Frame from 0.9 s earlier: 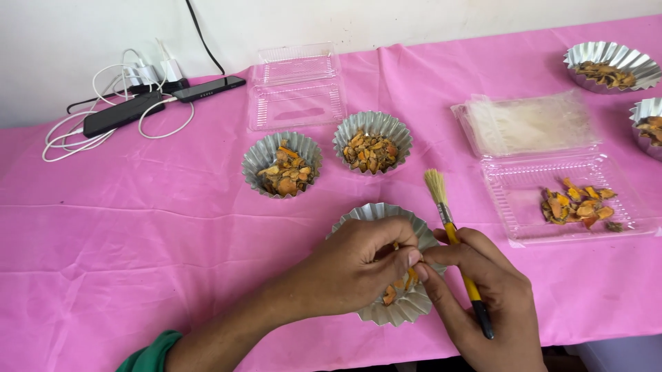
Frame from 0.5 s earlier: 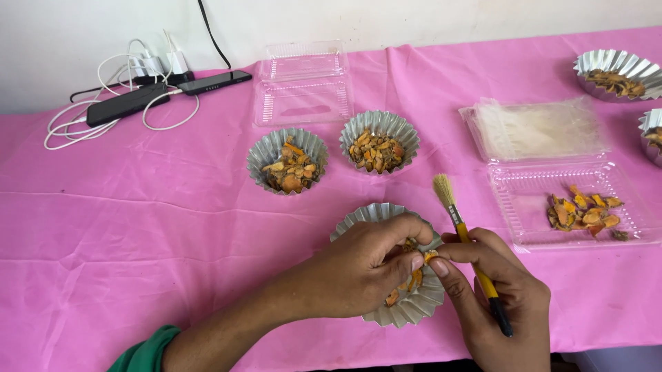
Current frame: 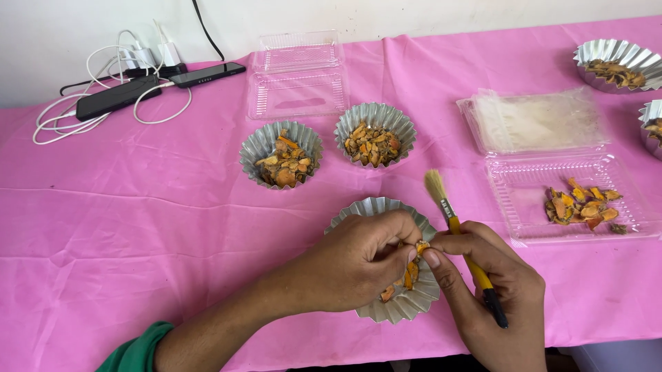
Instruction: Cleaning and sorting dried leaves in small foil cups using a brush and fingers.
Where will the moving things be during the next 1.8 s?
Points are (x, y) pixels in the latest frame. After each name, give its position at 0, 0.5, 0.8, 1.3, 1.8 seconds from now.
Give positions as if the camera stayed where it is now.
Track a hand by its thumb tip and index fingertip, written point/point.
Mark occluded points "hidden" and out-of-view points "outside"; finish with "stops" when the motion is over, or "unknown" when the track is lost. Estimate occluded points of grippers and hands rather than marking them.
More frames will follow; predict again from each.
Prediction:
yellow-handled paintbrush: (467, 249) (474, 297) (501, 304) (457, 298) (475, 299)
small dried orange piece: (422, 248) (414, 230) (410, 220) (405, 219) (401, 218)
left hand: (412, 251)/(406, 261) (401, 230)/(392, 241) (398, 227)/(390, 238) (393, 229)/(384, 238) (388, 231)/(381, 240)
right hand: (429, 256)/(424, 253) (488, 324)/(473, 292) (500, 320)/(480, 311) (469, 313)/(449, 292) (489, 321)/(460, 289)

